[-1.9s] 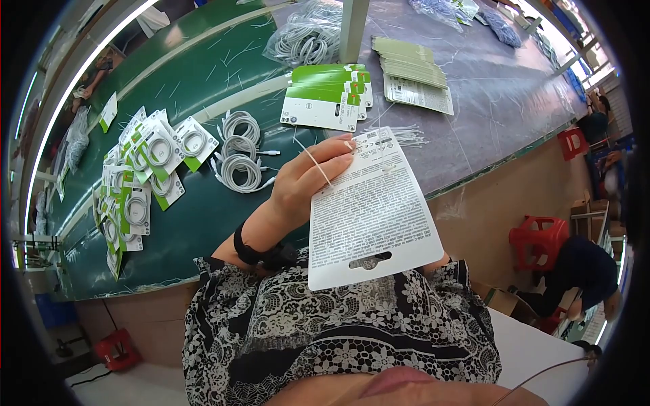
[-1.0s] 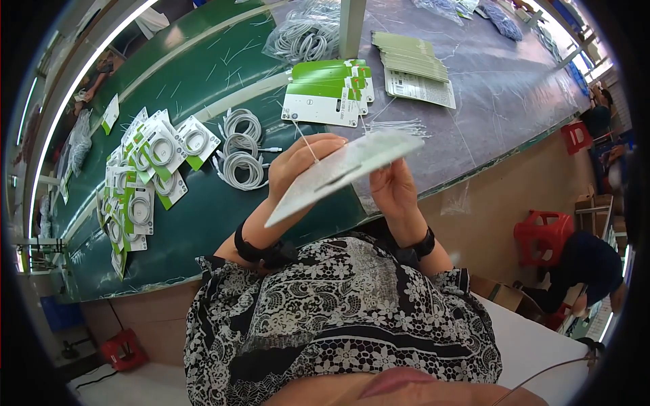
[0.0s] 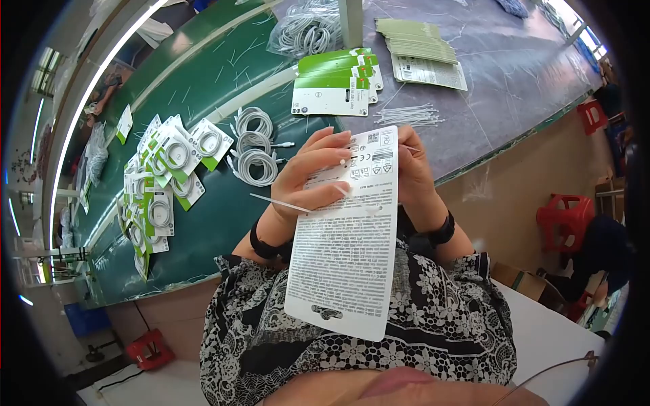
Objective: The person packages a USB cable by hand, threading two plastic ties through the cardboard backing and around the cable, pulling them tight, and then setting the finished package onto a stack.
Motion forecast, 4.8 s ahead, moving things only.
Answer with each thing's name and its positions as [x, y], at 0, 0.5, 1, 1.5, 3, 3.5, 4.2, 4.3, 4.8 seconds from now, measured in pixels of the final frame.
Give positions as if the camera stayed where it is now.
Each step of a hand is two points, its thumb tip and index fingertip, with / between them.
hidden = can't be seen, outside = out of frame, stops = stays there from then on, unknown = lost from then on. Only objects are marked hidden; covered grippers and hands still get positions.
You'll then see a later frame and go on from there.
green and white card with cable attached: [347, 231] [288, 116] [294, 84] [309, 86] [346, 100] [309, 97] [335, 265] [333, 262] [310, 115]
white plastic tie: hidden hidden [344, 116] [338, 118] hidden [340, 160] [349, 179] [353, 165] [335, 151]
left hand: [355, 198]/[350, 188] [331, 152]/[321, 129] [326, 125]/[317, 102] [333, 129]/[322, 112] [338, 137]/[329, 115] [322, 149]/[324, 117] [343, 222]/[349, 207] [343, 219]/[349, 204] [320, 155]/[319, 129]
right hand: [395, 148]/[390, 138] [376, 159]/[381, 152] [365, 131]/[359, 123] [361, 127]/[348, 117] [351, 130]/[344, 123] [353, 134]/[347, 119] [352, 170]/[348, 158] [359, 152]/[362, 140] [350, 143]/[339, 128]

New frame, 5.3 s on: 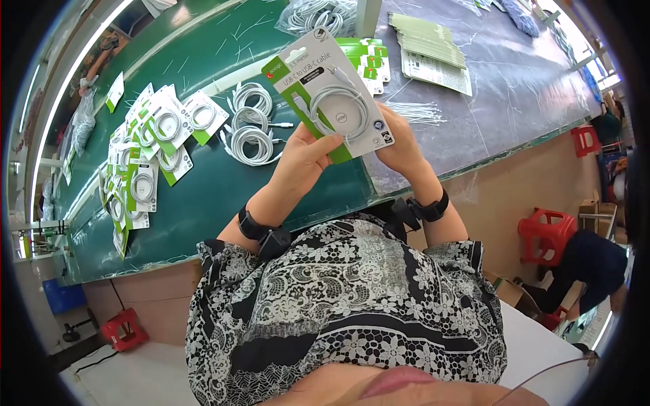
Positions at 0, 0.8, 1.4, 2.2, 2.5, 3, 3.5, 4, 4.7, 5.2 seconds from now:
green and white card with cable attached: [328, 97] [325, 95] [324, 94] [323, 98] [320, 98] [321, 101] [326, 109] [321, 102] [333, 116] [333, 124]
left hand: [335, 135]/[335, 112] [334, 127]/[332, 103] [343, 130]/[334, 105] [342, 133]/[328, 110] [342, 136]/[328, 111] [331, 135]/[323, 113] [333, 143]/[328, 119] [327, 132]/[322, 111] [331, 140]/[330, 122] [349, 156]/[339, 144]
right hand: [364, 132]/[357, 106] [378, 109]/[382, 93] [363, 130]/[360, 113] [355, 128]/[363, 98] [358, 131]/[361, 101] [366, 138]/[353, 118] [354, 146]/[349, 132] [369, 127]/[366, 127] [356, 107]/[357, 85] [347, 129]/[359, 106]

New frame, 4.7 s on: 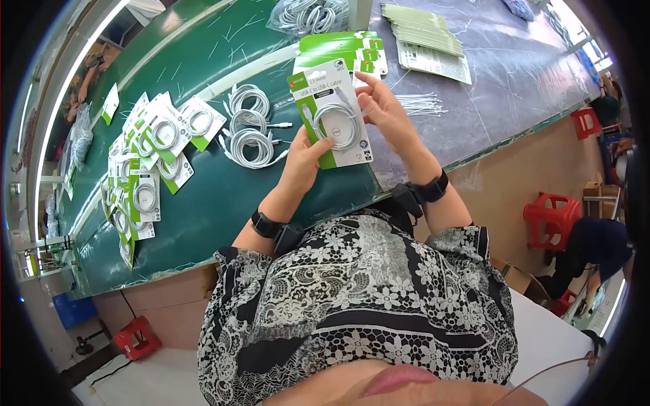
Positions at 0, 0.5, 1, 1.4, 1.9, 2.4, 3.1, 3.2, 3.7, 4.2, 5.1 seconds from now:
green and white card with cable attached: [332, 114] [334, 121] [335, 126] [334, 128] [336, 128] [339, 119] [343, 122] [343, 122] [332, 116] [169, 114] [163, 127]
green and white backing card: [320, 59] [320, 59] [320, 59] [320, 59] [320, 59] [320, 59] [320, 59] [320, 59] [320, 59] [320, 59] [323, 77]
left hand: [332, 138]/[329, 120] [350, 153]/[339, 141] [351, 152]/[338, 148] [349, 151]/[340, 148] [349, 156]/[342, 152] [310, 123]/[298, 114] [339, 142]/[335, 127] [336, 142]/[332, 127] [326, 139]/[317, 129] [172, 130]/[165, 132] [231, 136]/[225, 130]
right hand: [355, 103]/[354, 80] [347, 125]/[357, 101] [351, 130]/[349, 99] [355, 131]/[352, 110] [353, 129]/[354, 107] [358, 105]/[363, 84] [342, 141]/[329, 125] [338, 135]/[330, 122] [337, 117]/[337, 111] [349, 115]/[346, 101] [341, 96]/[337, 78]

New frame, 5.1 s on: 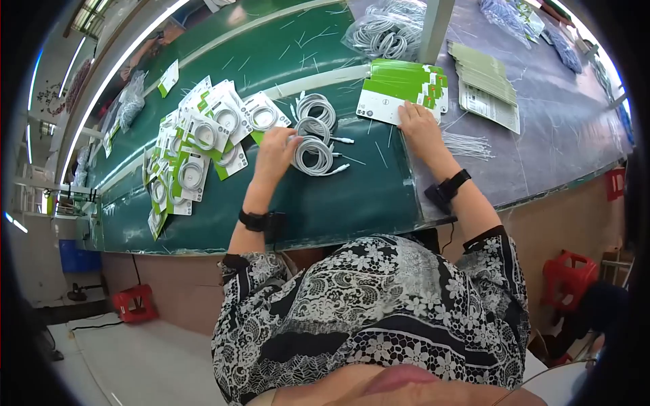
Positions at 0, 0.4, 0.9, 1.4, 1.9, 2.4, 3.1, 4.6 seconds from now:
green and white backing card: [392, 104] [401, 106] [416, 119] [405, 132] [402, 138] [424, 137] [411, 134] [398, 129]
coiled white USB cable: [313, 157] [312, 156] [325, 133] [286, 112] [380, 115] [396, 120] [408, 128] [408, 135]
left hand: [296, 139]/[290, 132] [302, 147]/[296, 142] [312, 113]/[310, 112] [281, 111]/[281, 113] [363, 107]/[363, 108] [403, 152]/[413, 144] [404, 149]/[408, 131] [394, 137]/[391, 125]
right hand: [403, 124]/[402, 107] [415, 111]/[409, 100] [432, 138]/[421, 126] [427, 139]/[414, 129] [418, 139]/[410, 123] [427, 155]/[421, 138] [432, 161]/[421, 143] [421, 173]/[412, 145]

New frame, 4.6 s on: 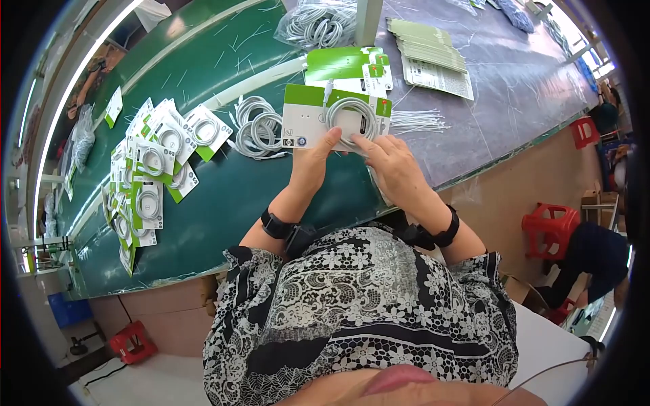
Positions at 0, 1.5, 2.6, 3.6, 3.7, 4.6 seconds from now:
green and white backing card: [335, 120] [342, 138] [336, 143] [330, 136] [336, 135] [355, 115]
coiled white USB cable: [351, 123] [348, 127] [339, 138] [317, 135] [324, 134] [339, 113]
white plastic tie: hidden hidden hidden hidden [405, 132] [365, 146]
left hand: [336, 128]/[332, 116] [333, 152]/[338, 138] [338, 154]/[334, 137] [321, 143]/[321, 129] [327, 142]/[326, 128] [340, 121]/[341, 108]
right hand: [372, 159]/[356, 133] [369, 151]/[359, 140] [353, 160]/[352, 134] [420, 127]/[423, 123] [412, 133]/[414, 130] [381, 146]/[382, 146]

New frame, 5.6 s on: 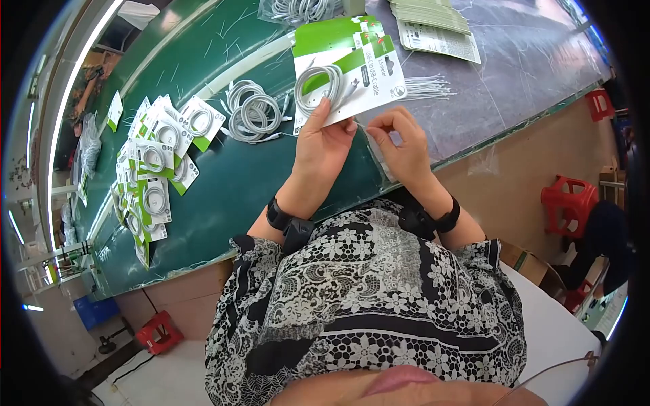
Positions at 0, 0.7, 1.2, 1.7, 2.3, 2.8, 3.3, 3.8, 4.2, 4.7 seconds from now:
green and white backing card: [348, 89] [354, 90] [355, 89] [354, 89] [346, 84] [311, 77] [328, 79] [314, 77] [316, 77] [326, 88]
white plastic tie: [361, 127] [356, 122] hidden hidden [345, 124] [329, 123] stops
left hand: [324, 101]/[332, 88] [330, 103]/[344, 92] [328, 103]/[342, 89] [325, 106]/[345, 93] [324, 106]/[344, 95] [305, 102]/[312, 101] [310, 103]/[323, 101] [306, 103]/[314, 100] [310, 105]/[316, 100] [313, 104]/[325, 96]
right hand: [371, 133]/[375, 128] [364, 124]/[368, 119] [362, 126]/[366, 123] [362, 128]/[365, 123] [359, 126]/[363, 124] [347, 129]/[353, 125] [346, 125]/[347, 119] [344, 128]/[351, 123] [347, 127]/[353, 123] [345, 126]/[348, 119]

